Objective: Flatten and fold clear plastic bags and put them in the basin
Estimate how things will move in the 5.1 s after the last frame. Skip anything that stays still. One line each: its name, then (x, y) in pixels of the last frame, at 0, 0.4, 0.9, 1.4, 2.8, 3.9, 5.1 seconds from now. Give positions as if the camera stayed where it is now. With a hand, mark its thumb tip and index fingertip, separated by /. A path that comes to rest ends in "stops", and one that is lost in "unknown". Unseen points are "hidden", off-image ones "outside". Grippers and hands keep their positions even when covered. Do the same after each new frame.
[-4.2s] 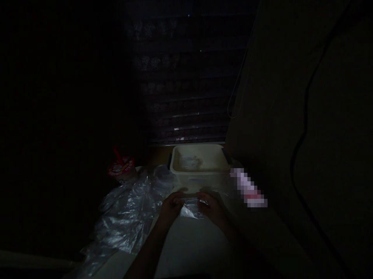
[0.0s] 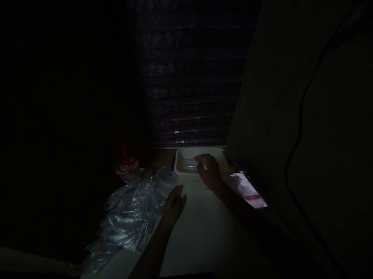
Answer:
clear plastic bag: hidden hidden hidden hidden (197, 211) (201, 226) (215, 257)
left hand: (184, 197)/(181, 186) (183, 198)/(187, 195) (181, 188)/(180, 182) (179, 183)/(177, 177) (188, 218)/(185, 216) (183, 224)/(180, 223) outside/(198, 238)
right hand: (198, 164)/(193, 161) (201, 201)/(194, 201) (201, 200)/(194, 195) (201, 200)/(195, 196) (208, 199)/(207, 194) (216, 206)/(216, 191) (218, 217)/(210, 210)

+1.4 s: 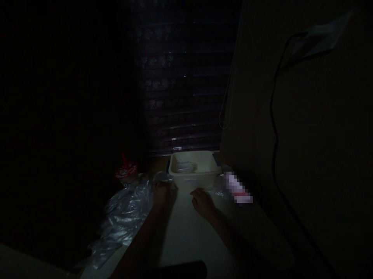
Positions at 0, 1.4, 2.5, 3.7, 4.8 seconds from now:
clear plastic bag: hidden (189, 206) (193, 220) (204, 243) (196, 225)
left hand: (174, 184)/(172, 179) (181, 211)/(178, 211) (177, 218)/(174, 218) (187, 267)/(190, 229) (188, 227)/(186, 219)
right hand: (195, 199)/(189, 196) (199, 196)/(197, 192) (206, 201)/(206, 188) (207, 210)/(200, 205) (206, 227)/(199, 223)

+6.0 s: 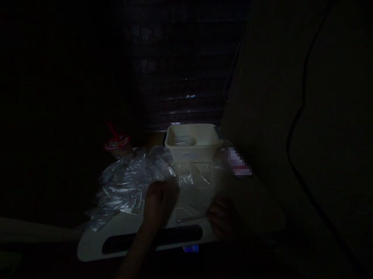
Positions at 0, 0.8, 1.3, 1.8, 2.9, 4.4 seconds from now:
clear plastic bag: (194, 191) (194, 191) (193, 193) (193, 194) (193, 194) (196, 199)
left hand: (168, 189)/(173, 186) (196, 223)/(197, 203) (200, 229)/(197, 206) (199, 232)/(199, 208) (197, 232)/(199, 209) (178, 211)/(179, 199)
right hand: (209, 222)/(205, 220) (216, 195)/(212, 183) (209, 183)/(206, 173) (193, 193)/(188, 179) (189, 177)/(182, 171) (227, 187)/(224, 185)

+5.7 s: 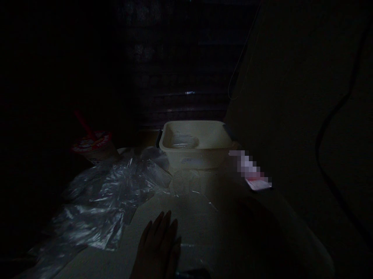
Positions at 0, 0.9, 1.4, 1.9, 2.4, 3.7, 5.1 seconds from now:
clear plastic bag: (197, 219) (197, 220) (197, 221) (197, 220) (196, 220) (195, 221) (196, 226)

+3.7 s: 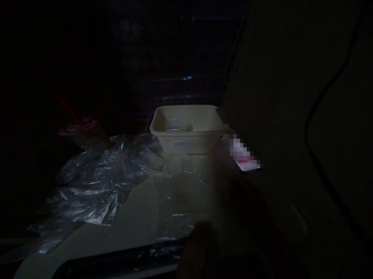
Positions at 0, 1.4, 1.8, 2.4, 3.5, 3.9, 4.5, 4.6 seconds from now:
clear plastic bag: (186, 200) (187, 203) (186, 202) (186, 203) (187, 208) stops
right hand: (230, 185)/(226, 179) (196, 176)/(191, 177) (208, 190)/(209, 193) (206, 191)/(210, 191) (202, 199)/(205, 172) (203, 203)/(204, 176) (203, 209)/(203, 178) (203, 207)/(203, 178)

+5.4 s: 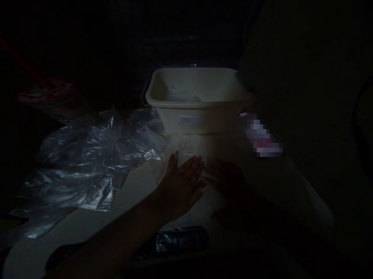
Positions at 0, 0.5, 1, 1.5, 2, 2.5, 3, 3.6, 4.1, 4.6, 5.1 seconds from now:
clear plastic bag: (190, 194) (188, 192) (188, 195) (189, 194) (189, 195) (189, 195) (185, 194) (182, 195) stops
left hand: (206, 190)/(206, 167) (205, 187)/(205, 165) (203, 185)/(205, 163) (202, 186)/(208, 168) (203, 185)/(208, 165) (203, 185)/(208, 166) (150, 209)/(156, 183) (165, 224)/(170, 195) (166, 225)/(168, 193) stops
right hand: (210, 213)/(201, 180) (210, 216)/(199, 184) (209, 210)/(207, 171) (213, 207)/(212, 170) (213, 205)/(211, 171) (213, 205)/(212, 170) (212, 192)/(205, 172) (156, 152)/(152, 148) (154, 150)/(149, 152) (152, 151)/(149, 154) (164, 166)/(163, 167)

